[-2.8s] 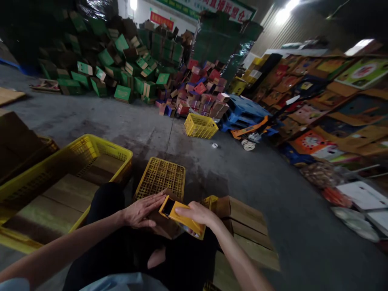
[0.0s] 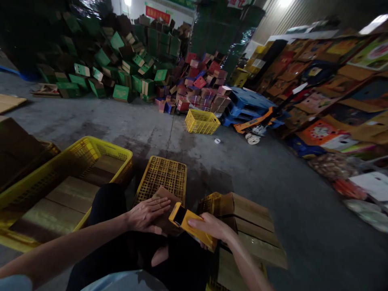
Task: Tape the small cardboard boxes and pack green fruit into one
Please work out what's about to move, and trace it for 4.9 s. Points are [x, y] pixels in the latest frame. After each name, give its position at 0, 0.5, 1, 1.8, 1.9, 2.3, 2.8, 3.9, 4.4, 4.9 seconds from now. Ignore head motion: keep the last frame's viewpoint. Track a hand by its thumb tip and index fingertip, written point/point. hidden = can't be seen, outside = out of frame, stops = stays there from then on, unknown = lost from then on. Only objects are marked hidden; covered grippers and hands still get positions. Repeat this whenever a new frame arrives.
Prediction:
yellow tape dispenser: [193, 226] [193, 226] [197, 229] [201, 233] [205, 236] [202, 237] [194, 235] [157, 209] [158, 208] [162, 211]
small brown cardboard box: [166, 211] [164, 211] [165, 210] [165, 211] [165, 211] [167, 213] [160, 214] [154, 215] stops
left hand: [161, 235]/[172, 206] [164, 236]/[175, 208] [165, 236]/[176, 209] [172, 248]/[184, 216] [172, 247]/[184, 215] [171, 231]/[179, 207] [157, 198]/[160, 202] [141, 211]/[146, 195] [142, 222]/[146, 197] [143, 222]/[147, 198]
right hand: [189, 220]/[195, 232] [188, 220]/[195, 232] [194, 224]/[201, 236] [199, 228]/[204, 241] [203, 231]/[211, 243] [195, 230]/[202, 238] [190, 227]/[194, 237] [151, 204]/[156, 214] [153, 202]/[158, 213] [159, 206]/[164, 216]

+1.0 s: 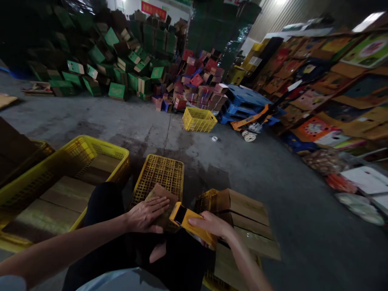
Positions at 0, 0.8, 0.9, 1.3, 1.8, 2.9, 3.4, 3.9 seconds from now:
yellow tape dispenser: [193, 225] [197, 228] [201, 230] [198, 232] [190, 231] [154, 206] [155, 205] [159, 208]
small brown cardboard box: [162, 207] [161, 208] [161, 207] [163, 209] [157, 210] [151, 212] [153, 211] [154, 211]
left hand: [162, 232]/[172, 205] [168, 244]/[180, 212] [168, 242]/[180, 211] [168, 227]/[176, 203] [154, 195]/[157, 199] [138, 208]/[143, 192] [139, 220]/[143, 194] [140, 219]/[144, 195]
right hand: [190, 219]/[197, 231] [195, 223]/[200, 236] [198, 226]/[207, 237] [191, 225]/[198, 233] [186, 223]/[190, 232] [148, 201]/[153, 210] [149, 200]/[155, 210] [156, 203]/[161, 213]

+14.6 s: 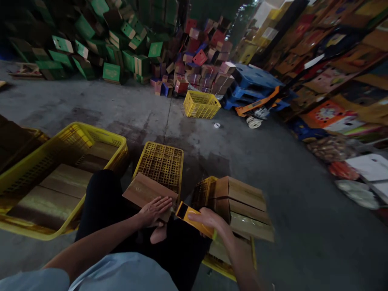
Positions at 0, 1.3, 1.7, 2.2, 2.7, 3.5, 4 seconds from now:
yellow tape dispenser: hidden [199, 218] [189, 208] [177, 199] [173, 199] [179, 202] [180, 203]
small brown cardboard box: [150, 196] [160, 202] [162, 202] [154, 203] [156, 201] [149, 196] [149, 197]
left hand: [166, 226]/[173, 204] [140, 183]/[145, 191] [144, 182]/[147, 185] [147, 208]/[159, 190] [144, 214]/[154, 197] [137, 207]/[148, 190] [138, 218]/[152, 195]

